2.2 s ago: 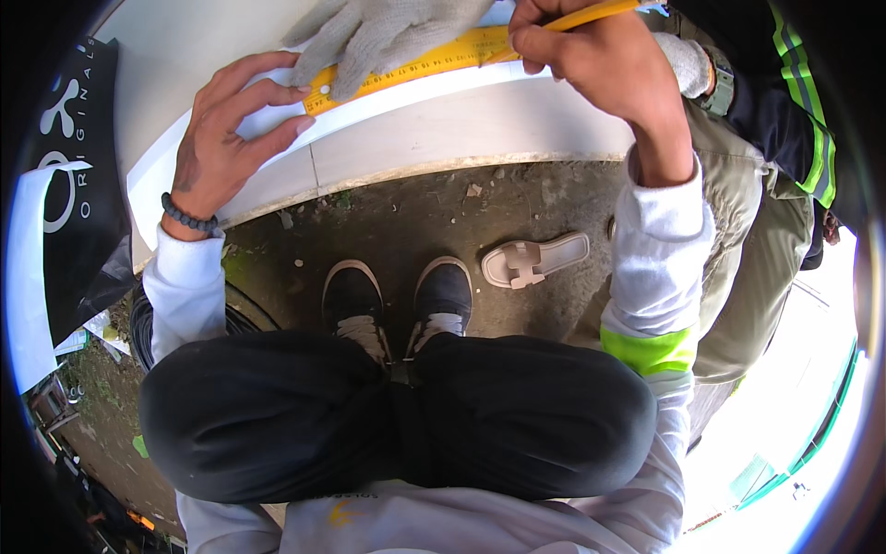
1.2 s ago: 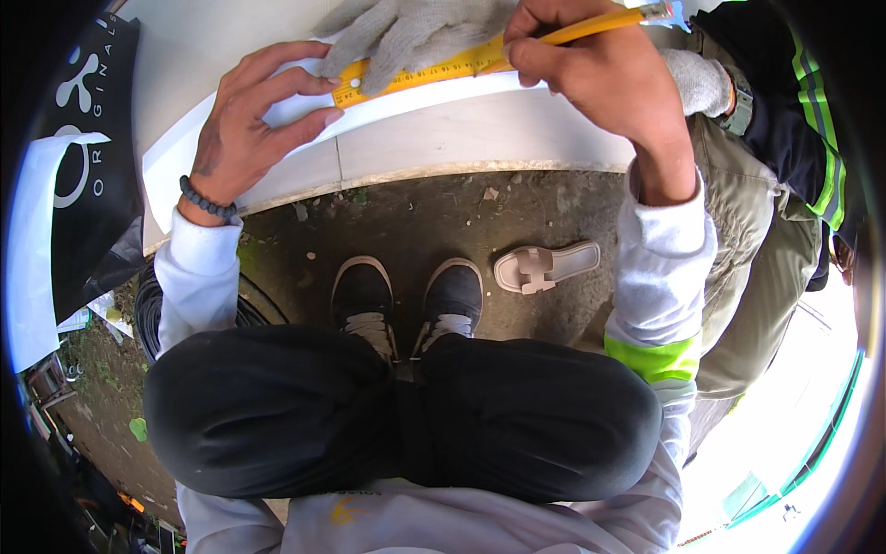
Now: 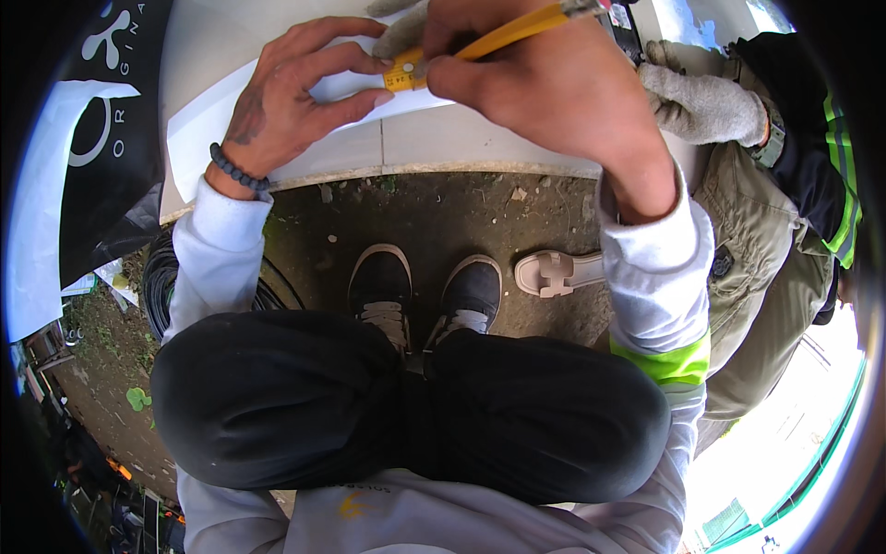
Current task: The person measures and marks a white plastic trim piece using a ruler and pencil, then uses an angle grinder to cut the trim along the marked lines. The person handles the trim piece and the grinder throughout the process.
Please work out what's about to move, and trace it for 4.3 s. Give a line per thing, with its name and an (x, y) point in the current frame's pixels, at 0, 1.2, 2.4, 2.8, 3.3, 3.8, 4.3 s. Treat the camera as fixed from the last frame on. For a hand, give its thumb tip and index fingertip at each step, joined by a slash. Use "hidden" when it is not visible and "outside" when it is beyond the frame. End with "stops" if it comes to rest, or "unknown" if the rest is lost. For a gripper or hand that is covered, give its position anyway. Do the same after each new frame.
white plastic trim piece: (393, 105) (411, 99) (411, 97) (391, 97) (396, 64) (404, 75) (417, 77)
yellow pencil: (505, 36) (638, 52) (699, 156) (638, 165) (636, 166) (655, 172) (659, 174)
yellow try-square ruler: (408, 72) (512, 66) (521, 60) (522, 48) stops
left hand: (372, 92)/(369, 68) (361, 99)/(366, 72) (360, 105)/(363, 69) (365, 119)/(353, 14) (364, 123)/(352, 20) (361, 134)/(362, 22) (388, 135)/(375, 28)
right hand: (432, 63)/(437, 53) (593, 64)/(598, 63) (725, 146)/(682, 128) (648, 173)/(620, 171) (635, 170)/(617, 172) (670, 183)/(645, 183) (679, 186)/(653, 188)

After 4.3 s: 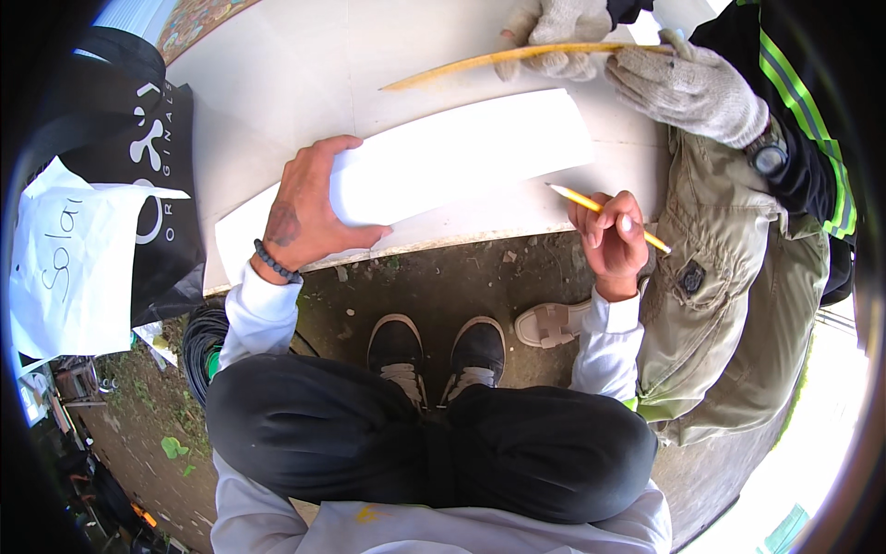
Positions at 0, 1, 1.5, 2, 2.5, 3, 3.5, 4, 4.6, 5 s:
white plastic trim piece: (390, 176) (394, 175) (394, 213) (399, 205) (407, 211) (404, 218) (419, 212) stops
yellow pencil: (606, 213) (607, 218) (607, 256) (633, 289) (669, 142) (613, 51) (524, 52) (506, 58) (526, 66) (479, 103)
yellow try-square ruler: (533, 50) (533, 50) (533, 50) (479, 148) (477, 149) (479, 154) (469, 167) (469, 165) (467, 161) (464, 177)
left hand: (376, 225)/(351, 141) (387, 234)/(371, 132) (393, 231)/(354, 144) (390, 205)/(376, 154) (400, 192)/(390, 159) (402, 201)/(395, 176) (402, 217)/(402, 184) stops
right hand: (626, 219)/(606, 227) (621, 229)/(601, 235) (605, 266)/(582, 259) (671, 296)/(619, 265) (676, 155)/(673, 130) (602, 60)/(600, 43) (514, 68)/(518, 53) (489, 78)/(495, 61) (519, 76)/(526, 58) (460, 125)/(463, 101)

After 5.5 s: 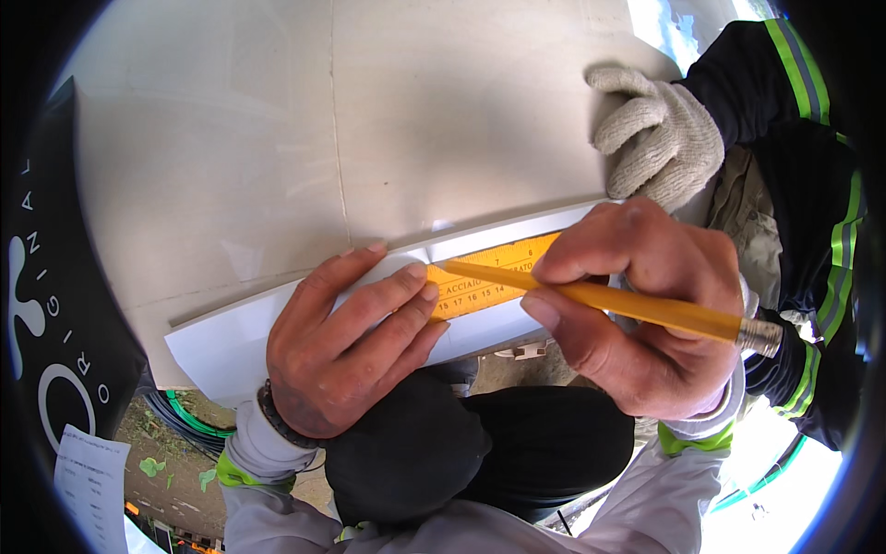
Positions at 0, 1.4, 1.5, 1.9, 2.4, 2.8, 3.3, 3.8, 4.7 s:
white plastic trim piece: (448, 338) (441, 333) (442, 332) (443, 333) (443, 334) (445, 337) (435, 340) (431, 319) (444, 288)
yellow pencil: (595, 295) (725, 224) (725, 224) (723, 228) (663, 286) (595, 302) (561, 234) (757, 293) (681, 284)
yellow try-square ruler: (501, 271) (496, 265) (496, 265) (496, 265) (491, 267) (433, 280) (425, 244) (503, 171) hidden
left hand: (415, 324)/(421, 292) (403, 325)/(408, 294) (404, 325)/(409, 294) (403, 326)/(410, 294) (412, 325)/(414, 293) (416, 326)/(417, 295) (416, 312)/(418, 287) (418, 300)/(414, 262) (388, 332)/(409, 235)
right hand: (538, 305)/(563, 273) (689, 225)/(700, 226) (688, 224)/(699, 225) (685, 227)/(695, 225) (598, 267)/(619, 257) (495, 287)/(516, 283) (500, 282)/(520, 285) (776, 332)/(773, 310) (661, 301)/(688, 279)

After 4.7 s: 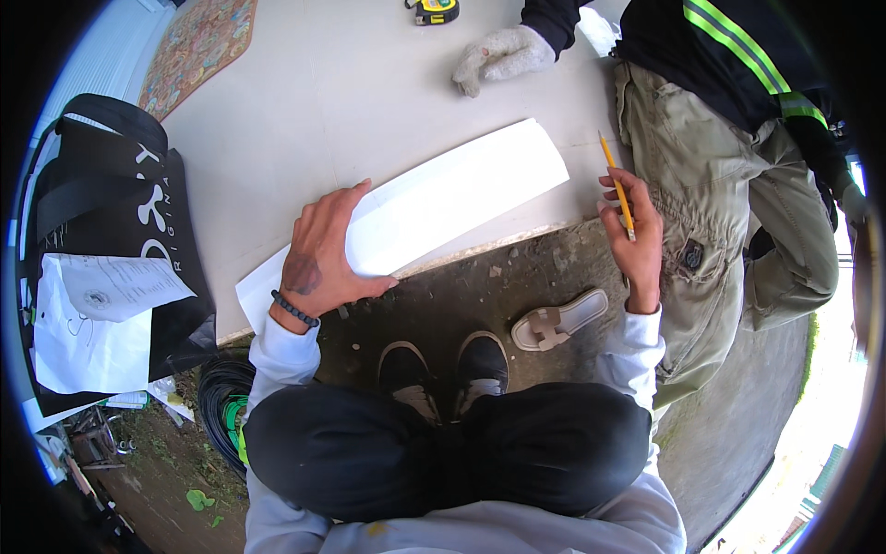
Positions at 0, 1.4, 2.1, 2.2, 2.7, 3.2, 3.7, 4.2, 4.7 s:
white plastic trim piece: (401, 224) (416, 175) (410, 258) (411, 347) hidden hidden hidden hidden hidden
yellow pencil: (617, 186) hidden (549, 113) (549, 113) (549, 113) (549, 113) (549, 113) hidden hidden
left hand: (379, 275)/(364, 184) (367, 261)/(317, 168) (363, 385)/(266, 215) (368, 480)/(218, 278) unknown
right hand: (607, 207)/(612, 173) (519, 217)/(522, 188) (639, 456)/(630, 400) (678, 536)/(677, 485) unknown

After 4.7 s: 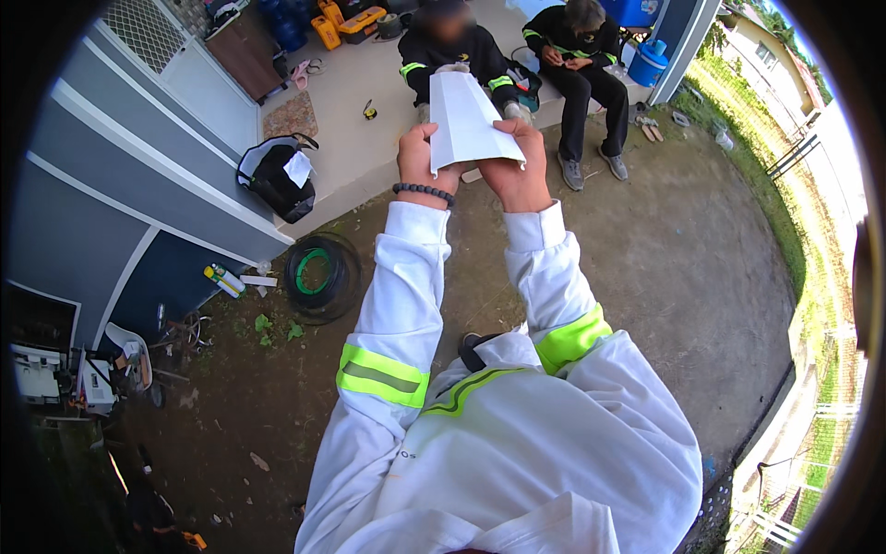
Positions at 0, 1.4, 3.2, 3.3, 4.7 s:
white plastic trim piece: (464, 122) (323, 418) outside stops
orange and black angle grinder: (317, 508) (317, 508) (317, 508) (317, 508) (323, 543)
left hand: (431, 121)/(447, 115) (326, 456)/(330, 458) (388, 550)/outside (388, 549)/outside (340, 543)/(346, 549)
right hand: (498, 123)/(475, 109) (356, 417)/(347, 412) (316, 485)/(309, 475) (318, 484)/(311, 473) (326, 551)/(327, 549)

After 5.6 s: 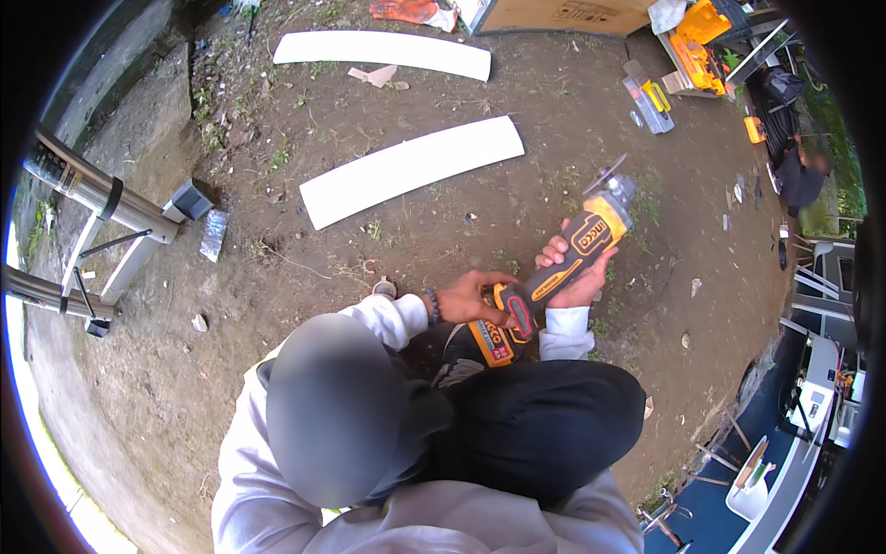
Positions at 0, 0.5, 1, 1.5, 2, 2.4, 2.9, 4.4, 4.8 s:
orange and black angle grinder: (565, 266) (512, 205) (522, 216) (511, 224) (510, 229) (510, 225) (510, 226) hidden (508, 227)
left hand: (507, 325)/(518, 286) (487, 288)/(463, 243) (385, 210)/(359, 164) stops
right hand: (620, 251)/(568, 220) (480, 209)/(497, 200) (488, 236)/(497, 213) (476, 231)/(483, 216) stops

